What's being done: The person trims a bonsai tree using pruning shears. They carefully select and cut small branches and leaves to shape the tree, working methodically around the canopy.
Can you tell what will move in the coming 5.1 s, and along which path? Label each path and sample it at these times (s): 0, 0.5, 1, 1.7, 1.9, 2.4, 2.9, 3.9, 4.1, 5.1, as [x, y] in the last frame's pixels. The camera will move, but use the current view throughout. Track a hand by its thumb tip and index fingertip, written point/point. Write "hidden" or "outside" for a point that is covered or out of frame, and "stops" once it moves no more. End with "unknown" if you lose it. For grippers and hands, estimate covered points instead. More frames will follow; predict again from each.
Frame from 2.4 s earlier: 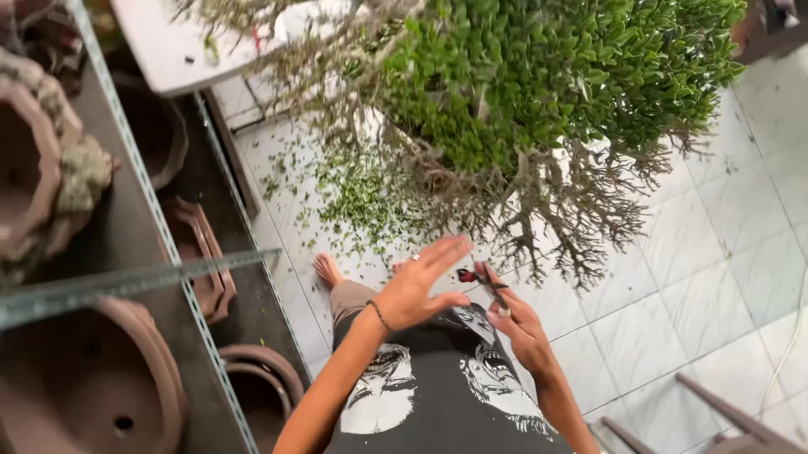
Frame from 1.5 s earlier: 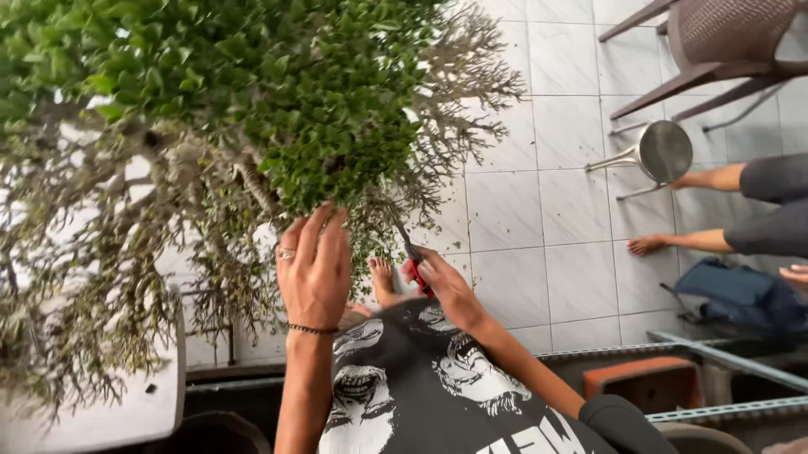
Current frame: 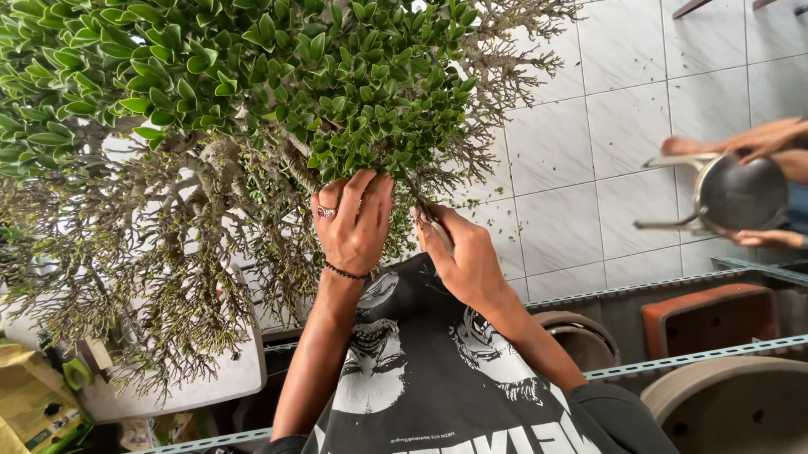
red and white pruning shears: [427, 212] [430, 208] [437, 214] [442, 219] [436, 215] [428, 216] [428, 220] [430, 218] [428, 215] [429, 210]
right hand: [425, 225]/[421, 209] [434, 219]/[423, 229] [455, 208]/[432, 234] [455, 225]/[437, 249] [439, 233]/[437, 221] [430, 229]/[428, 213] [436, 232]/[427, 247] [437, 228]/[427, 242] [433, 224]/[424, 239] [437, 224]/[424, 225]

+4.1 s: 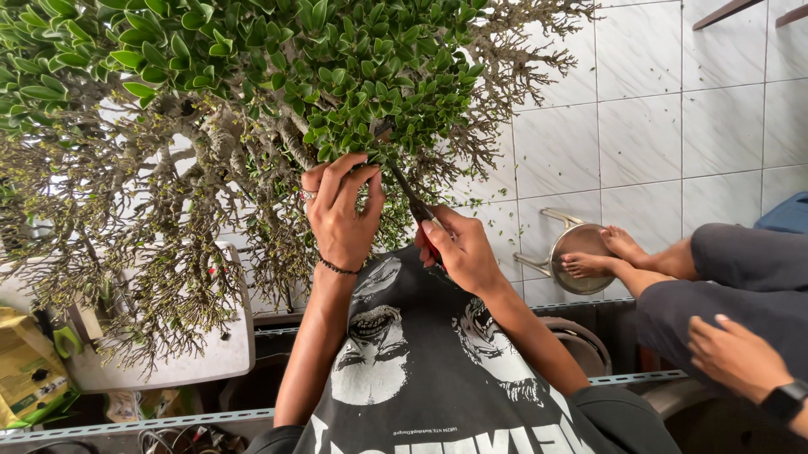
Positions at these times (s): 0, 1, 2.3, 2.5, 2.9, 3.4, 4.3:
red and white pruning shears: [420, 212] [422, 207] [409, 214] [409, 214] [406, 212] [420, 210] [445, 186]
right hand: [424, 221]/[414, 235] [428, 221]/[416, 222] [416, 226]/[401, 248] [415, 225]/[400, 248] [411, 221]/[398, 241] [425, 227]/[414, 225] [435, 194]/[433, 177]

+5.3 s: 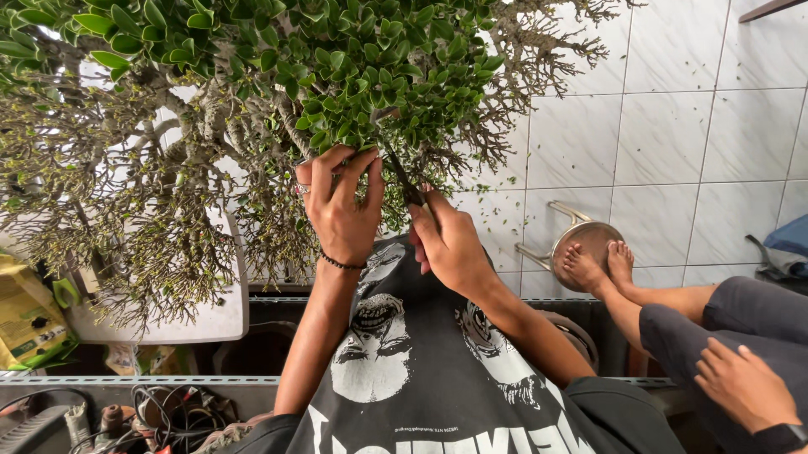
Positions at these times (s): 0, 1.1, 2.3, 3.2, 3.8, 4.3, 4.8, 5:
right hand: [413, 206]/[409, 225] [414, 213]/[407, 231] [415, 221]/[407, 234] [411, 212]/[402, 233] [416, 220]/[427, 193] [419, 217]/[434, 193] [417, 214]/[427, 194] [422, 218]/[435, 198]

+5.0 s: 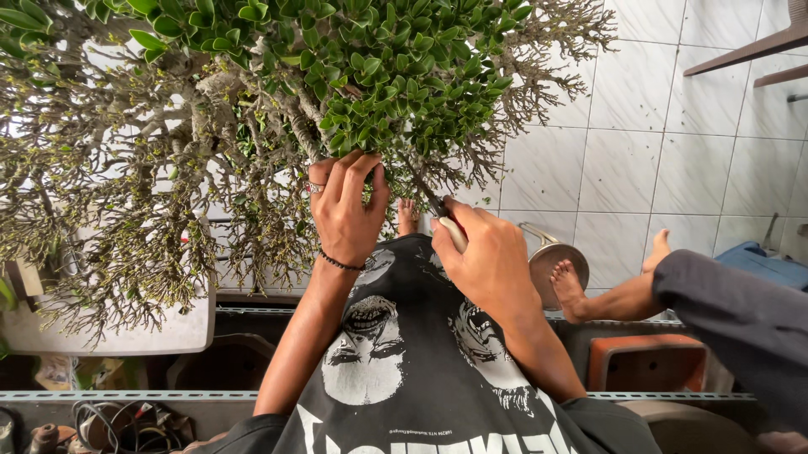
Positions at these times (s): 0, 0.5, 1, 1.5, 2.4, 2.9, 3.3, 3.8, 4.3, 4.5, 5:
red and white pruning shears: [437, 206] [434, 203] [419, 206] [415, 208] [414, 204] [414, 207] [419, 204] [422, 201] [416, 203] stops
left hand: [377, 165]/[379, 155] [376, 165]/[379, 157] [378, 166]/[380, 157] [381, 168]/[382, 158] [378, 170]/[377, 157] [372, 168]/[371, 161] [363, 168]/[370, 162] [364, 168]/[369, 160] [365, 167]/[367, 142] stops
right hand: [435, 222]/[444, 204] [429, 218]/[434, 206] [419, 218]/[412, 242] [416, 213]/[408, 239] [409, 217]/[421, 191] [411, 222]/[408, 215] [422, 216]/[418, 213] [422, 213]/[422, 205] [422, 221]/[423, 214] [414, 215]/[418, 205] [408, 216]/[405, 213]

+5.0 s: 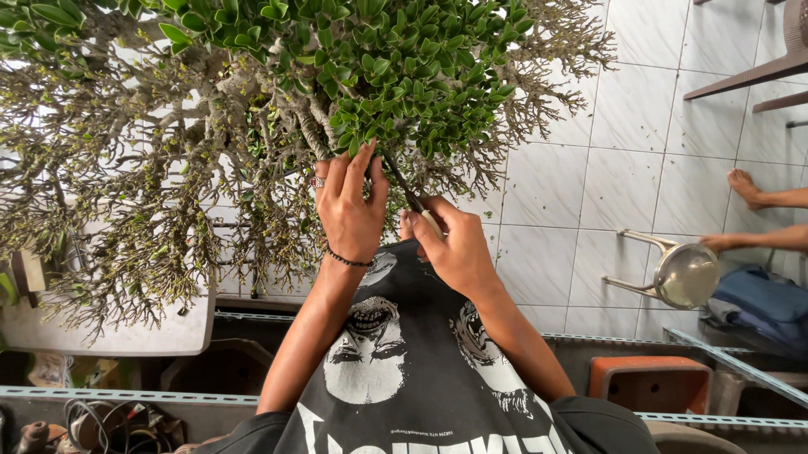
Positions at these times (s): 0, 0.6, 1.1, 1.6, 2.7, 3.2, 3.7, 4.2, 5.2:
red and white pruning shears: [415, 204] [436, 193] [438, 182] [435, 188] [436, 187] [425, 193] [421, 190] [415, 185] [416, 182]
left hand: [375, 164]/[373, 142] [372, 167]/[372, 150] [381, 163]/[370, 150] [374, 162]/[373, 157] [372, 165]/[369, 155] [367, 162]/[353, 147] [360, 159]/[359, 149] [357, 158]/[358, 149] [354, 160]/[350, 152]
right hand: [410, 214]/[408, 212] [429, 209]/[434, 192] [437, 196]/[435, 188] [442, 202]/[440, 214] [439, 192]/[442, 213] [426, 195]/[428, 217] [421, 195]/[424, 217] [417, 192]/[422, 212] [422, 194]/[425, 207]

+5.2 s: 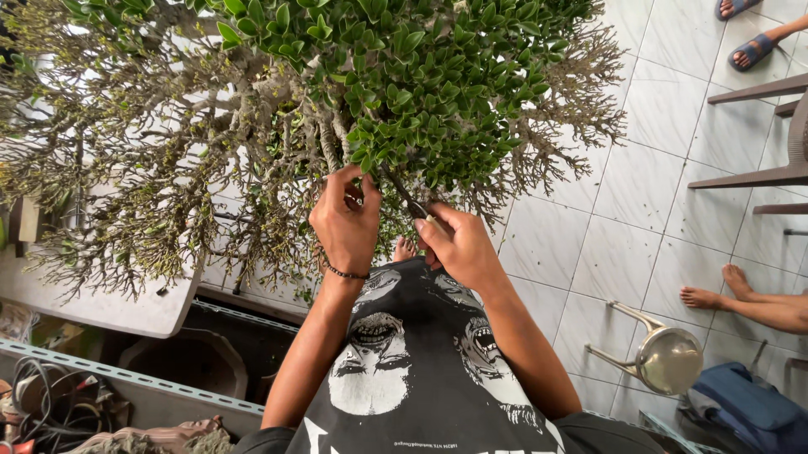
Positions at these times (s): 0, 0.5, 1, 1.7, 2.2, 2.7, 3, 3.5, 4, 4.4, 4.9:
red and white pruning shears: [417, 211] [419, 215] [414, 210] [435, 209] [428, 208] [428, 206] [432, 199] [434, 203] [429, 197] [458, 219] [461, 246]
left hand: [363, 179]/[361, 171] [365, 173]/[345, 146] [366, 179]/[342, 141] [370, 179]/[343, 133] [373, 169]/[343, 130] [369, 171]/[345, 132] [369, 174]/[347, 136] [373, 173]/[348, 137] [373, 171]/[349, 142] [377, 194]/[356, 162] [397, 196]/[401, 200]
right hand: [419, 222]/[421, 235] [415, 221]/[418, 221] [411, 222]/[409, 215] [443, 223]/[453, 189] [432, 224]/[439, 195] [425, 218]/[434, 221] [430, 210]/[435, 213] [436, 218]/[442, 233] [433, 212]/[437, 233] [462, 228]/[455, 234] [465, 253]/[456, 259]

